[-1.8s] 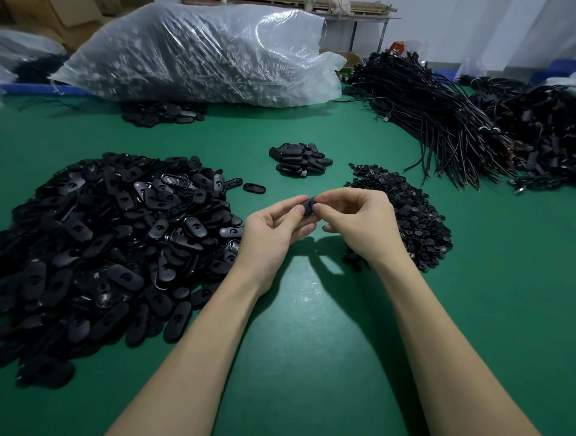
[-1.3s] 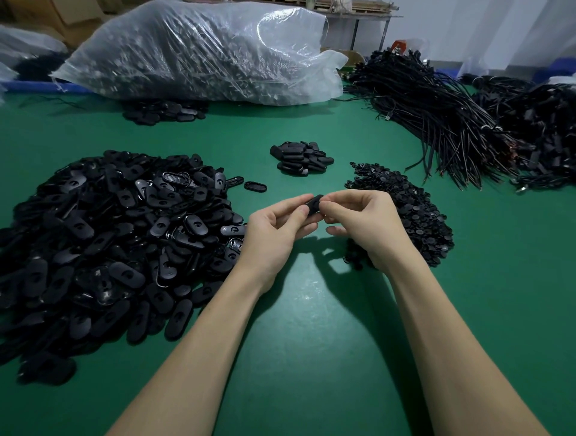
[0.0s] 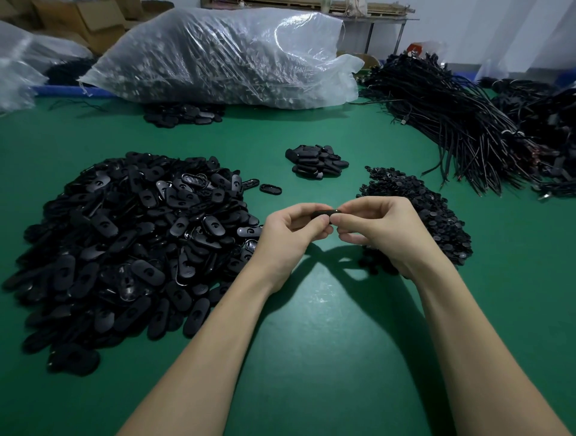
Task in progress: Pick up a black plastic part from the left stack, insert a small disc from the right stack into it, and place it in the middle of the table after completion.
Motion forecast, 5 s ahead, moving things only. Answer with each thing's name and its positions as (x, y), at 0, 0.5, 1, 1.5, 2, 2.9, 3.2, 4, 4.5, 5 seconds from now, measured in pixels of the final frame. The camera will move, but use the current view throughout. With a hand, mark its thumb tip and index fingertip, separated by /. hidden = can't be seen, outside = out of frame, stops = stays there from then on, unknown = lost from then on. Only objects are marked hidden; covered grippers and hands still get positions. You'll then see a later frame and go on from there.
left hand: (326, 219)/(331, 212) (326, 222)/(331, 213) (321, 221)/(329, 213) (323, 225)/(331, 214) (320, 218)/(329, 208) (319, 210)/(328, 202) (321, 210)/(328, 203) (320, 212)/(325, 204) (318, 208)/(324, 202) (315, 206)/(322, 201)
right hand: (331, 219)/(337, 215) (327, 217)/(336, 212) (329, 219)/(331, 211) (329, 223)/(333, 218) (332, 216)/(326, 210) (337, 208)/(335, 206) (336, 208)/(334, 208) (334, 210)/(333, 208) (332, 206)/(329, 205) (332, 204)/(330, 203)

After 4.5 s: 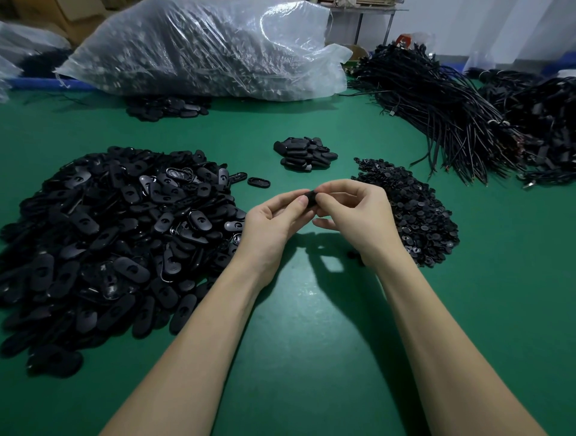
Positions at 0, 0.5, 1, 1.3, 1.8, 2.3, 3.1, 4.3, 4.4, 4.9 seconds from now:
black oval plastic part: (311, 199) (310, 196) (311, 199) (314, 201) (317, 209) (316, 211) (314, 214) (316, 205) stops
small black disc: hidden hidden hidden hidden hidden hidden hidden hidden (361, 200) (331, 205)
left hand: (306, 201)/(312, 194) (303, 199)/(310, 193) (305, 201)/(312, 195) (306, 205)/(313, 198) (313, 214)/(317, 206) (313, 214)/(317, 206) (314, 218)/(318, 212) (307, 215)/(312, 198) (310, 214)/(312, 198) (312, 213)/(306, 205)
right hand: (320, 198)/(317, 197) (320, 196)/(318, 195) (319, 198)/(317, 198) (319, 201)/(324, 193) (324, 216)/(326, 211) (325, 212)/(328, 212) (323, 218)/(325, 217) (367, 197)/(366, 204) (363, 192)/(360, 198) (332, 205)/(332, 204)

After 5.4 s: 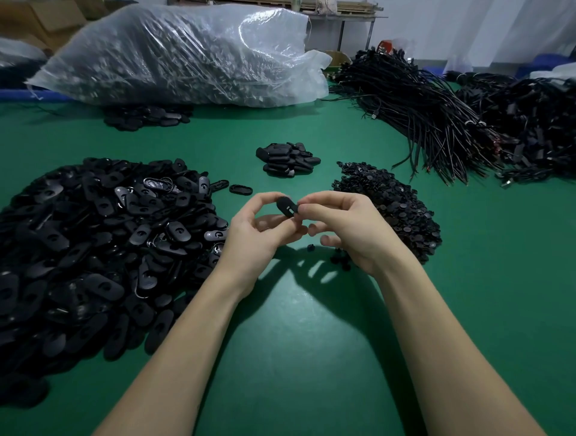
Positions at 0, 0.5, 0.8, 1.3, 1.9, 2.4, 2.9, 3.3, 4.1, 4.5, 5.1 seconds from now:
black oval plastic part: (287, 207) (293, 211) (292, 210) (291, 213) (286, 214) (287, 216) (287, 211) (291, 149) hidden hidden hidden
black oval plastic part: (215, 236) (215, 236) (215, 236) (215, 236) (215, 236) (215, 236) (215, 236) (215, 236) (215, 236) (215, 236) (219, 224)
left hand: (299, 218)/(291, 202) (290, 211)/(295, 203) (290, 213)/(292, 207) (288, 214)/(289, 213) (286, 217)/(287, 212) (291, 221)/(291, 215) (288, 213)/(284, 205) (283, 206)/(283, 205) (291, 213)/(295, 217) (292, 223)/(302, 224) (298, 221)/(304, 221)
right hand: (299, 211)/(298, 208) (304, 212)/(303, 211) (304, 210)/(302, 211) (301, 211)/(299, 211) (296, 217)/(298, 214) (297, 220)/(300, 218) (298, 212)/(299, 212) (291, 148)/(292, 147) (236, 202)/(239, 202) (222, 233)/(228, 223) (227, 223)/(225, 219)

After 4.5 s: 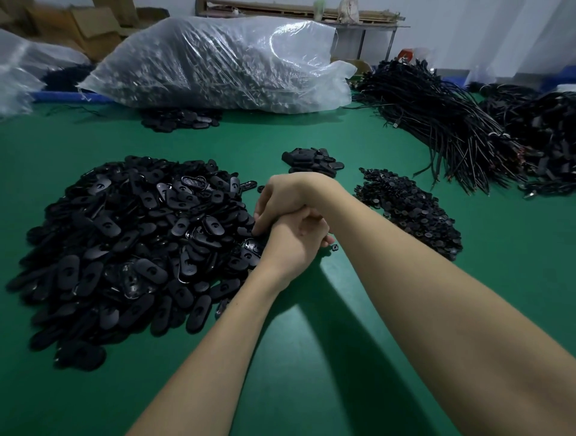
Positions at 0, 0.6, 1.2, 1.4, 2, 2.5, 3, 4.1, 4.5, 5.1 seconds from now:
black oval plastic part: (249, 231) (252, 221) (301, 192) (321, 206) (322, 216) (330, 226) (325, 217) stops
small black disc: hidden hidden hidden hidden hidden (379, 216) (345, 212) (331, 215) hidden hidden
left hand: (318, 223)/(327, 225) (323, 221)/(329, 222) (322, 217)/(324, 221) (319, 209)/(312, 208) (312, 216)/(318, 209) (322, 225)/(329, 218) (321, 226)/(322, 209) (323, 228)/(326, 209) (325, 229)/(327, 210) (322, 225)/(326, 215)
right hand: (252, 229)/(257, 221) (258, 220)/(256, 217) (303, 188)/(298, 188) (325, 201)/(323, 201) (387, 234)/(376, 226) (384, 213)/(375, 214) (348, 217)/(343, 210) (336, 217)/(334, 217) (335, 219)/(333, 217) (328, 224)/(330, 220)

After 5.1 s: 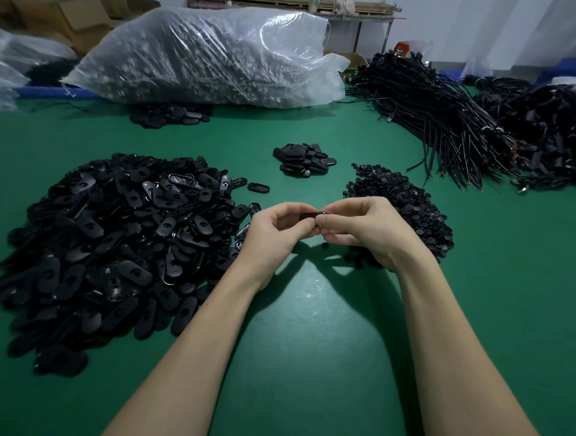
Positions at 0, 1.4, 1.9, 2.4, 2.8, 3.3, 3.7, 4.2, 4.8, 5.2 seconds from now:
left hand: (312, 223)/(315, 213) (317, 229)/(319, 220) (304, 215)/(312, 208) (302, 214)/(310, 206) (301, 213)/(310, 205) (305, 213)/(313, 204) (307, 214)/(313, 205) (306, 214)/(311, 206) (306, 218)/(310, 213) (308, 223)/(311, 216)
right hand: (317, 222)/(319, 218) (324, 229)/(323, 226) (316, 220)/(314, 211) (323, 214)/(320, 204) (325, 209)/(326, 204) (322, 208)/(321, 208) (320, 205)/(320, 207) (315, 209)/(315, 208) (310, 225)/(316, 212) (319, 223)/(320, 217)

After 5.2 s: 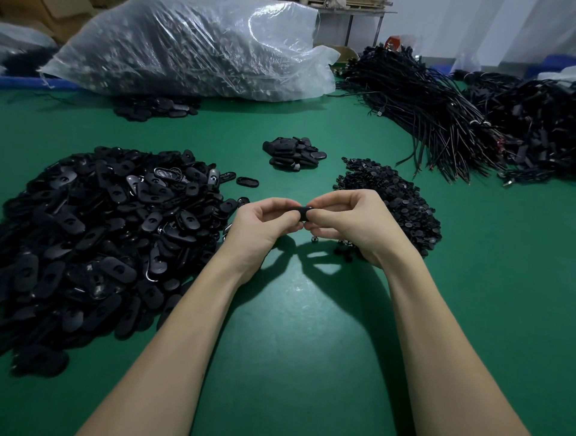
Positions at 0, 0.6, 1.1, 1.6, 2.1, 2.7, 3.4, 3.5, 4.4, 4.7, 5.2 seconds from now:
black oval plastic part: (302, 213) (300, 214) (298, 215) (293, 205) (312, 154) (312, 151) (321, 157) stops
black oval plastic part: hidden (228, 206) (228, 206) (228, 206) (228, 206) (228, 206) (228, 206) (227, 206) (290, 198) stops
left hand: (297, 216)/(300, 210) (301, 219)/(304, 212) (297, 219)/(302, 214) (291, 208)/(289, 201) (283, 197)/(282, 194) (284, 198)/(287, 197) (288, 206)/(295, 207) (292, 207)/(299, 207) (290, 196)/(287, 194) (286, 204)/(292, 194) (289, 204)/(287, 199)
right hand: (308, 217)/(310, 211) (312, 220)/(312, 214) (308, 221)/(308, 215) (303, 216)/(297, 200) (308, 150)/(312, 149) (322, 152)/(310, 145) (236, 195)/(233, 191) (227, 209)/(221, 198) (293, 203)/(290, 201) (322, 215)/(317, 216) (310, 233)/(313, 231)

